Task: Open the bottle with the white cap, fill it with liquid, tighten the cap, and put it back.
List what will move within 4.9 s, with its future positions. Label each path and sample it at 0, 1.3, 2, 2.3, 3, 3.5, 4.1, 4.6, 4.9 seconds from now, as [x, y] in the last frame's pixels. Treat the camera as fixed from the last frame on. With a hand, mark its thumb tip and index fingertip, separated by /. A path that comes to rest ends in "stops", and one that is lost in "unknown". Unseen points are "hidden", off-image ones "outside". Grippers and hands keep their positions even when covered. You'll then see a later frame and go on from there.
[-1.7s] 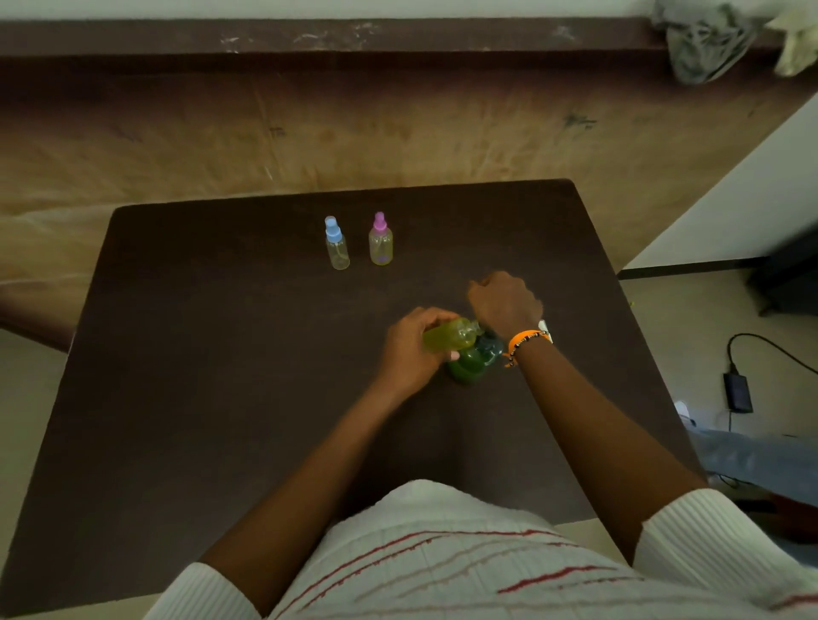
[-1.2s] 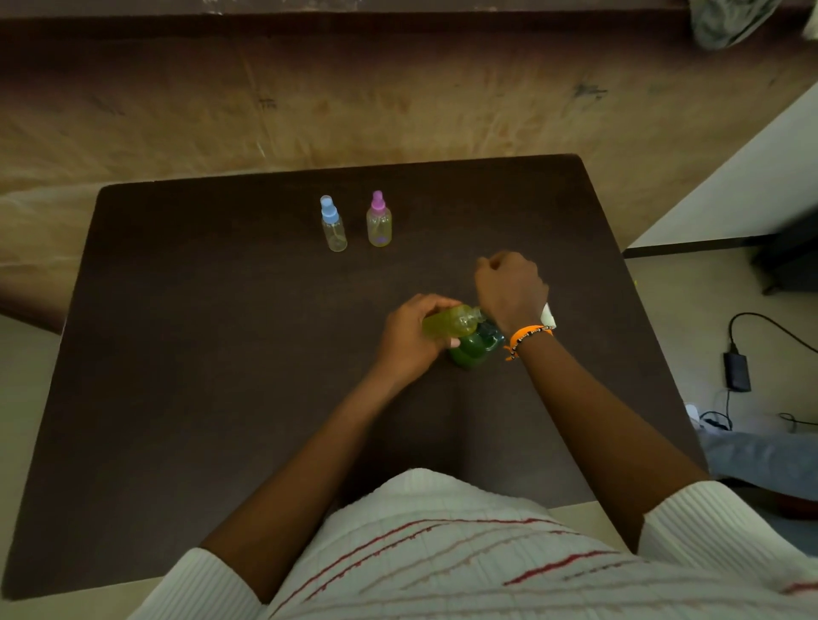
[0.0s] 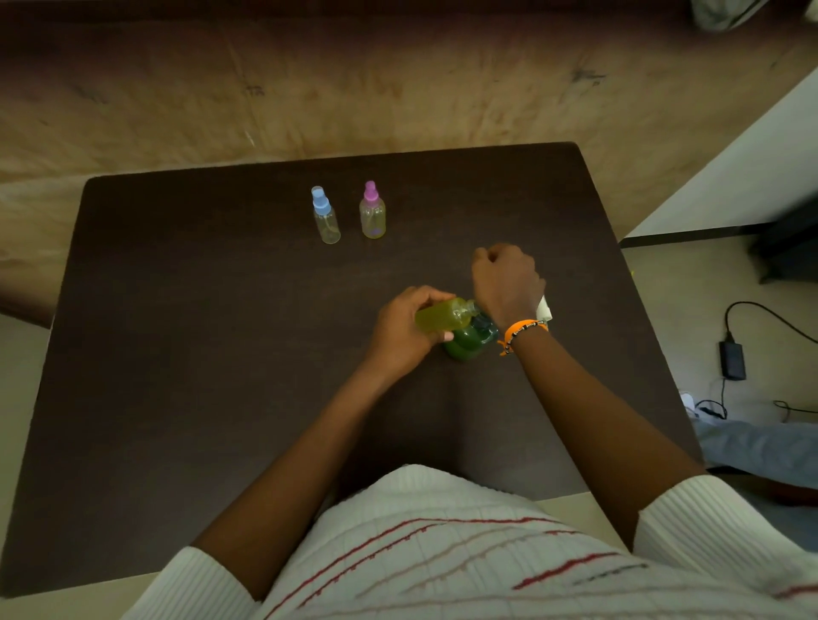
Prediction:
white spray cap with tube: [543, 309] [543, 309] [543, 309] [543, 309] [543, 309] [543, 309] [541, 299] [526, 303] [546, 226]
right hand: [485, 251]/[487, 276] [483, 248]/[479, 270] [482, 245]/[479, 267] [466, 250]/[466, 270] [473, 250]/[475, 270] [475, 247]/[477, 268] [534, 301]/[539, 286] [517, 307]/[528, 300] [530, 222]/[546, 203]

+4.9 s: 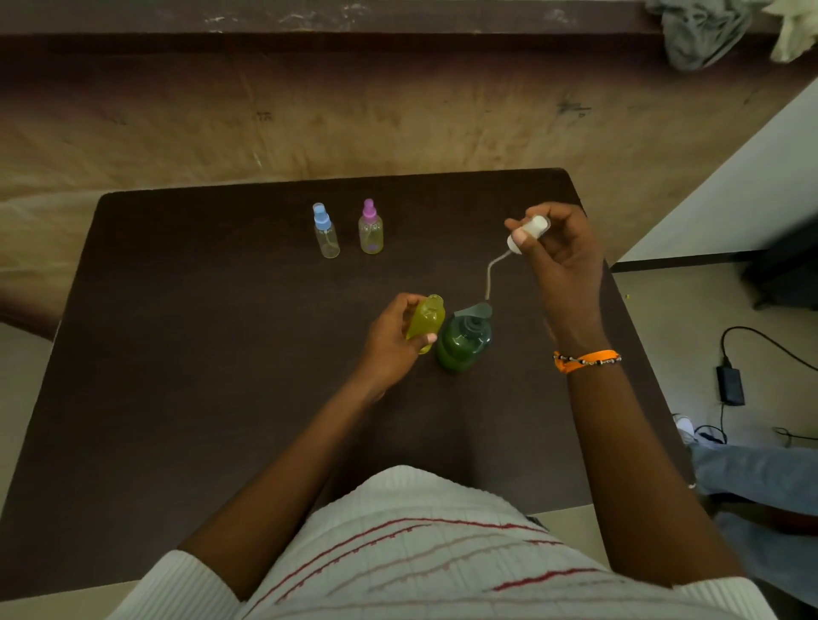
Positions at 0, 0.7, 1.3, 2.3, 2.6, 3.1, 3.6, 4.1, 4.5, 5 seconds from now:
small clear bottle of yellow liquid: [426, 318] [422, 313] [428, 309] [419, 300] [426, 298] [432, 300] [433, 295] [424, 281] stops
white spray cap with tube: [528, 234] [506, 221] [451, 272] [450, 275] [451, 270] [449, 270] [446, 259] [443, 243] [442, 242] [435, 234]
left hand: [436, 336]/[431, 305] [432, 328]/[424, 297] [438, 324]/[433, 292] [428, 314]/[430, 275] [436, 312]/[430, 273] [445, 310]/[439, 270] [441, 305]/[438, 265] [436, 296]/[429, 252] [437, 289]/[431, 247] [432, 287]/[426, 248]
right hand: [515, 233]/[529, 216] [499, 218]/[508, 194] [443, 277]/[441, 254] [437, 291]/[438, 275] [421, 264]/[453, 269] [457, 277]/[430, 268] [428, 267]/[434, 252] [420, 256]/[439, 258] [424, 269]/[418, 245] [415, 257]/[418, 236]

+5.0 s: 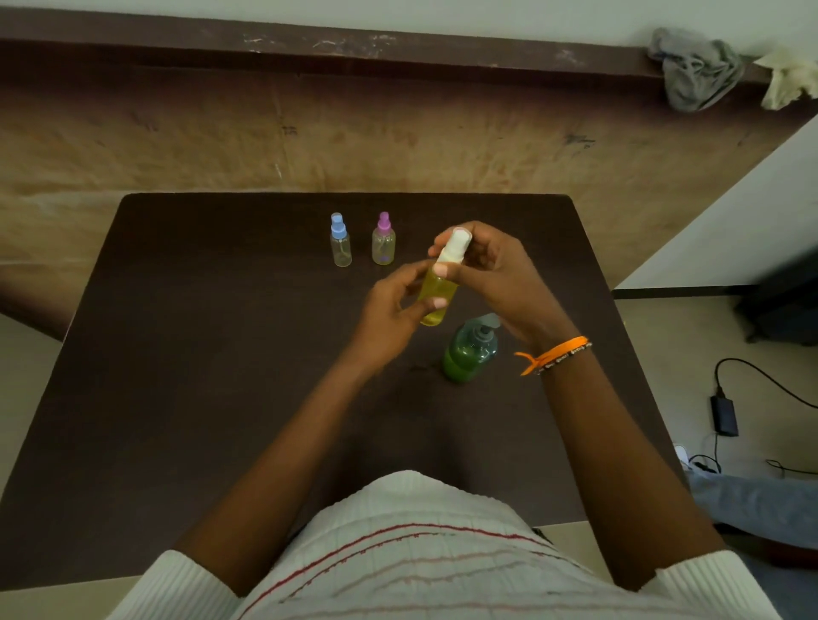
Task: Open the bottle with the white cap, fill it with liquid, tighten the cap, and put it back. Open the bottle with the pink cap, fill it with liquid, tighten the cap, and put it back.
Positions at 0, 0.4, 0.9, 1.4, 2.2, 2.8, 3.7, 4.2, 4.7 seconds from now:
small clear bottle of yellow liquid: [437, 294] [439, 303] [438, 275] [436, 242] stops
white spray cap with tube: [454, 247] [452, 249] [452, 233] [447, 221] stops
wider clear plastic bottle: [383, 247] [383, 247] [383, 247] [383, 247] [383, 247] [403, 260] [434, 294] stops
pink spray cap with tube: [385, 221] [385, 221] [385, 221] [385, 221] [385, 221] [414, 208] [458, 233] [456, 226] [450, 232]
left hand: [446, 298]/[441, 261] [440, 306]/[453, 271] [449, 284]/[434, 243] [409, 276]/[407, 266] [381, 275]/[386, 266] [423, 257]/[405, 228] [462, 290]/[443, 265] [468, 290]/[447, 255] [464, 290]/[441, 256]
right hand: [432, 269]/[436, 249] [445, 271]/[433, 247] [439, 253]/[440, 229] [440, 236]/[443, 220] [384, 250]/[377, 213] [401, 240]/[405, 220] [411, 260]/[442, 204] [443, 251]/[464, 185] [448, 245]/[471, 180]

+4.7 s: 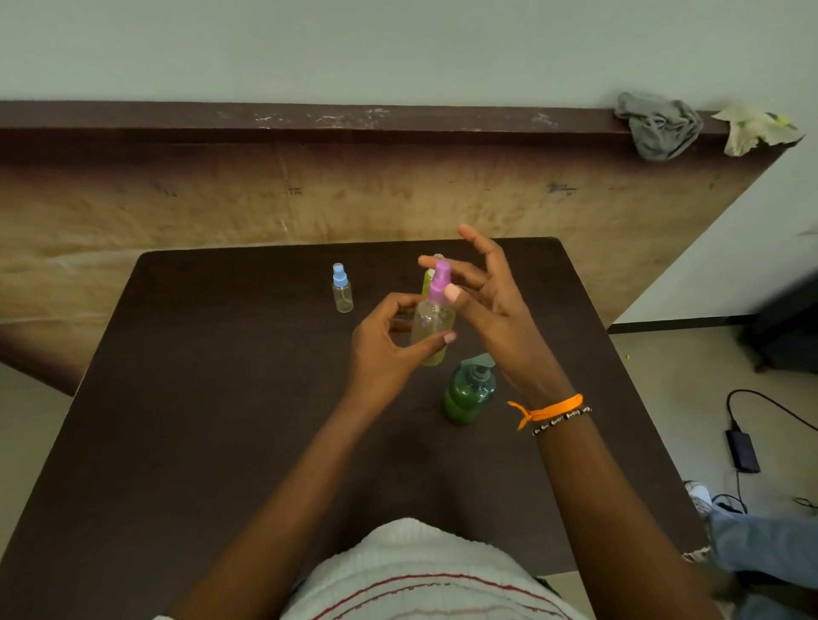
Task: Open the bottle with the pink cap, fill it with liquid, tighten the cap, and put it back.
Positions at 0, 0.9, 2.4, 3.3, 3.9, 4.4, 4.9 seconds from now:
wider clear plastic bottle: [432, 330] [430, 330] [429, 360] [433, 366] [439, 376] [442, 374] [442, 369]
pink spray cap with tube: [440, 280] [478, 249] [497, 403] [497, 403] [497, 403] hidden hidden
left hand: [456, 332]/[434, 300] [451, 347]/[434, 308] [442, 374]/[435, 342] [446, 382]/[439, 351] [456, 397]/[447, 361] [456, 392]/[448, 359] [454, 390]/[447, 351]
right hand: [439, 291]/[457, 233] [471, 266]/[489, 223] [504, 379]/[496, 380] [505, 353]/[500, 355] [468, 314]/[453, 341] [477, 327]/[459, 347] [460, 330]/[450, 353]

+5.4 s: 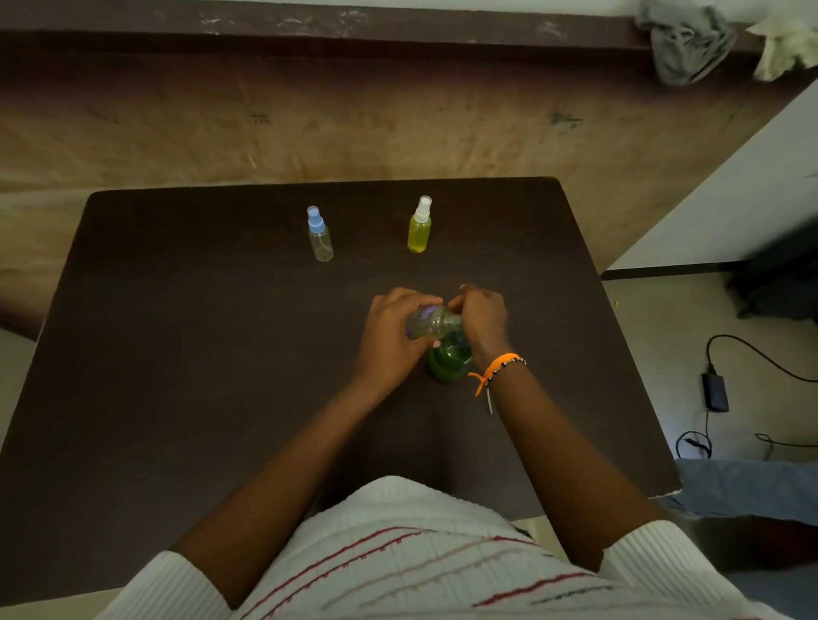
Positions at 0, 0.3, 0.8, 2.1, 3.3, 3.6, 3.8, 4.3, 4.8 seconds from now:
right hand: [461, 289]/[444, 307] [458, 281]/[437, 310] [448, 283]/[431, 313] [459, 284]/[439, 307] [478, 281]/[452, 304] [455, 272]/[435, 309] [459, 264]/[437, 305] [469, 257]/[443, 301] [483, 254]/[476, 281]

